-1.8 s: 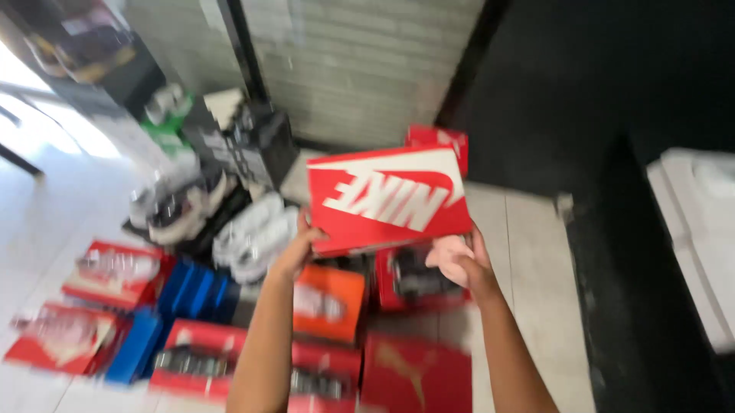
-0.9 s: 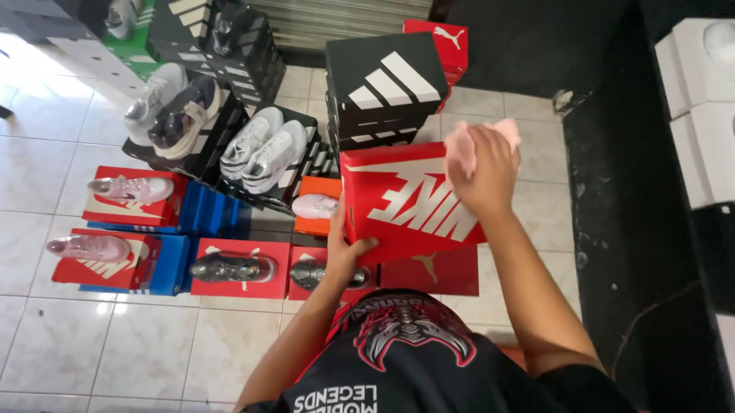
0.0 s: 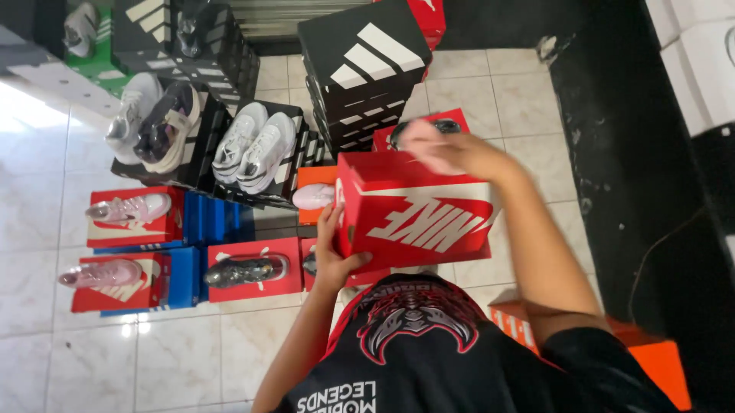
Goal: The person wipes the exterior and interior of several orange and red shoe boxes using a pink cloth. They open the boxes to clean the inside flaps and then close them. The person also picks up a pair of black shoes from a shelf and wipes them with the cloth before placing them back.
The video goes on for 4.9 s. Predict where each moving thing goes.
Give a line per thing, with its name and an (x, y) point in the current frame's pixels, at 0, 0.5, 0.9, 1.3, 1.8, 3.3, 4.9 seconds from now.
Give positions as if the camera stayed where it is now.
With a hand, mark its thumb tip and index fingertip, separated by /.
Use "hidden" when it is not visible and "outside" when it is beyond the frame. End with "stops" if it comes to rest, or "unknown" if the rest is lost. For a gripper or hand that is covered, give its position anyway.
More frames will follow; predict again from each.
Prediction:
red Nike shoe box: (416, 211) (436, 208) (469, 208) (548, 220) (589, 202) (732, 309) (725, 249)
pink cloth: (427, 145) (416, 212) (493, 224) (588, 239) (673, 276) outside (712, 351)
left hand: (372, 258)/(341, 207) (380, 247)/(353, 197) (409, 234)/(390, 188) (498, 239)/(481, 193) (539, 231)/(523, 202) (669, 201)/(673, 190) (709, 249)/(655, 209)
right hand: (425, 150)/(416, 153) (407, 234)/(400, 210) (491, 245)/(470, 229) (562, 272)/(557, 239) (670, 278)/(670, 266) outside (720, 322)/(686, 308)

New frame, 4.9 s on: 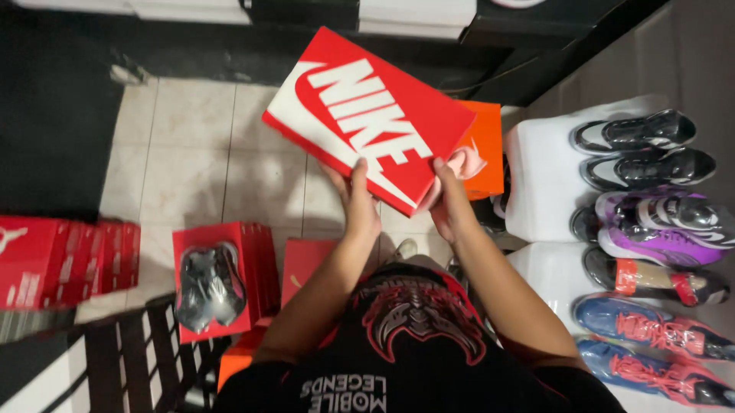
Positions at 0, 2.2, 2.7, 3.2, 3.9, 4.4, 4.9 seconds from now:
red Nike shoe box: (367, 119) (368, 144) (339, 114) (382, 134) (432, 131) (488, 121) (466, 137)
pink cloth: (462, 164) (486, 120) (407, 217) (467, 186) (478, 196) (504, 166) (526, 142)
left hand: (363, 152)/(315, 158) (358, 190)/(380, 180) (319, 211)/(339, 201) (347, 195)/(368, 185) (356, 188)/(369, 174) (386, 159)/(378, 156) (446, 157)/(430, 144)
right hand: (436, 154)/(420, 155) (472, 158)/(502, 116) (438, 244)/(389, 226) (455, 192)/(434, 206) (471, 202)/(459, 198) (534, 147)/(511, 142) (509, 139)/(504, 143)

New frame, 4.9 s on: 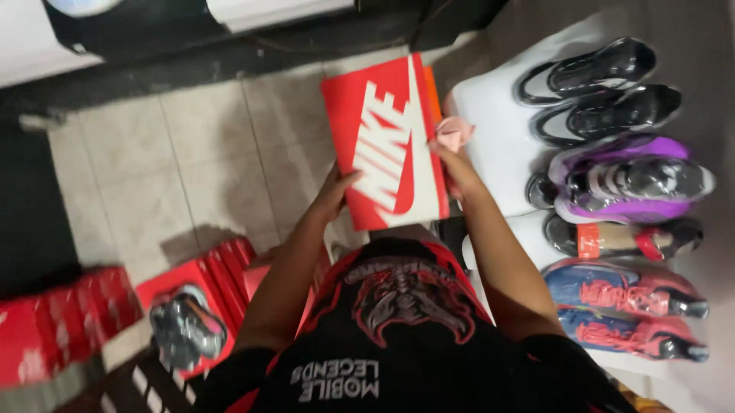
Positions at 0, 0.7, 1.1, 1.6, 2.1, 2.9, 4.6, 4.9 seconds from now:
red Nike shoe box: (385, 142) (420, 111) (423, 110) (422, 115) (420, 105) stops
pink cloth: (452, 134) (481, 174) (447, 183) (442, 182) (514, 249) (637, 253) (573, 244) (658, 234)
black and white Nike sneaker: (649, 180) (649, 180) (649, 180) (649, 180) (649, 180) (676, 202) (607, 120) (646, 111)
left hand: (368, 170)/(355, 149) (411, 124)/(381, 111) (408, 125)/(386, 119) (400, 133)/(382, 128) (456, 106)/(452, 80) (628, 222)/(656, 175) (581, 100)/(593, 104) (592, 97)/(608, 92)
right hand: (429, 139)/(432, 136) (471, 163)/(476, 167) (445, 157)/(451, 167) (438, 155)/(444, 166) (528, 255)/(518, 252) (634, 252)/(637, 258) (567, 228)/(583, 219) (624, 232)/(644, 221)

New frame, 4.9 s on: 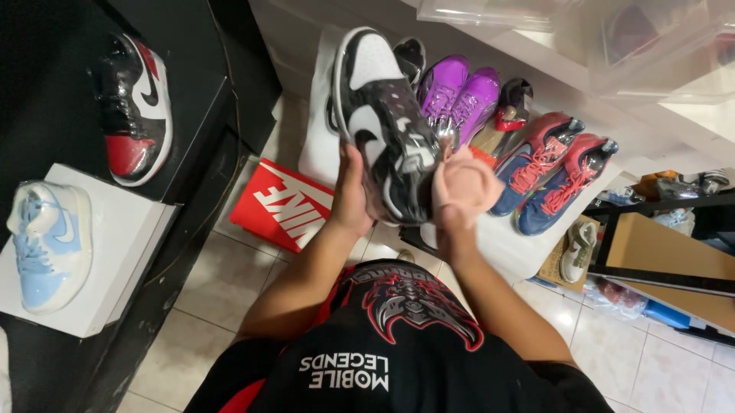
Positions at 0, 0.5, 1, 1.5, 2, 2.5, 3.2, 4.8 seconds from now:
pink cloth: (466, 187) (416, 141) (468, 116) (395, 150) (469, 130) (399, 157) (429, 211) (444, 176)
black and white Nike sneaker: (381, 126) (407, 100) (409, 171) (419, 115) (412, 182) (380, 111) (374, 131) (387, 158)
left hand: (350, 146)/(358, 121) (385, 182)/(388, 135) (363, 179)/(386, 165) (363, 184)/(380, 163) (371, 186)/(386, 172) (348, 155)/(351, 129) (338, 151)/(356, 133) (349, 167)/(367, 154)
right hand: (449, 213)/(456, 180) (393, 179)/(428, 108) (436, 131)/(443, 96) (380, 207)/(369, 159) (428, 169)/(421, 138) (367, 238)/(355, 179) (438, 170)/(429, 181) (433, 184)/(426, 178)

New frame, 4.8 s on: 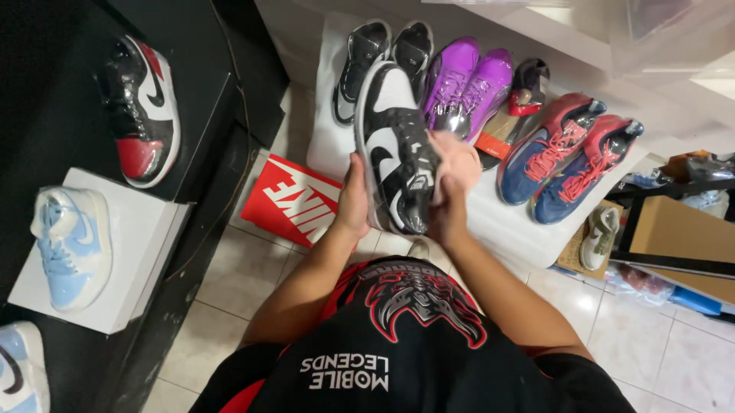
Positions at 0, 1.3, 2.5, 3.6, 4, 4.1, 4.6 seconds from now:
pink cloth: (455, 163) (451, 179) (447, 120) (447, 159) (498, 141) (482, 169) (399, 223)
black and white Nike sneaker: (395, 147) (407, 121) (396, 209) (402, 219) (417, 191) (411, 184) (345, 199)
left hand: (356, 158)/(375, 144) (399, 171)/(371, 128) (374, 193)/(393, 172) (395, 187)/(412, 169) (396, 192)/(406, 160) (392, 199)/(396, 157) (331, 220)/(347, 187)
right hand: (443, 172)/(436, 166) (448, 165)/(433, 139) (430, 148)/(411, 124) (437, 223)/(464, 151) (468, 148)/(476, 131) (452, 185)/(457, 183) (400, 206)/(397, 208)

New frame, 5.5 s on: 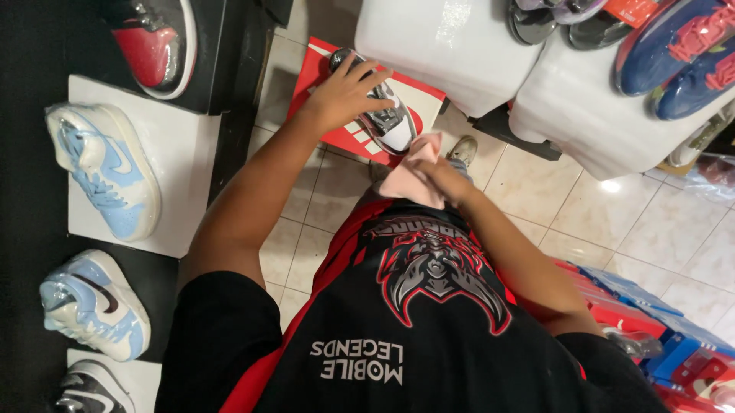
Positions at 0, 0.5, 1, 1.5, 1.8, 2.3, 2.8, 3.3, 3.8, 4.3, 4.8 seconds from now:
pink cloth: (415, 172) (403, 178) (488, 154) (585, 179) (705, 235) (642, 315) (525, 313) (522, 299) (521, 330) (512, 341) (534, 301)
black plastic-wrapped shoe: hidden hidden (566, 321) (566, 321) (566, 321) (566, 321) (566, 321) (547, 317) (536, 339) (523, 347) (517, 341)
left hand: (356, 98)/(391, 102) (361, 100)/(387, 103) (382, 89)/(364, 41) (457, 91)/(457, 41) (721, 242)/outside (678, 312)/(695, 318) (599, 297)/(599, 297) (560, 311)/(568, 315) (559, 345)/(561, 341) (550, 357)/(553, 353) (558, 293)/(570, 306)
right hand: (411, 164)/(410, 163) (399, 180)/(395, 172) (485, 161)/(491, 145) (601, 173)/(595, 169) (701, 231)/(711, 218) (654, 309)/(641, 310) (542, 327)/(515, 311) (521, 317)/(512, 301) (519, 345)/(507, 333) (510, 352)/(498, 346) (542, 309)/(516, 301)

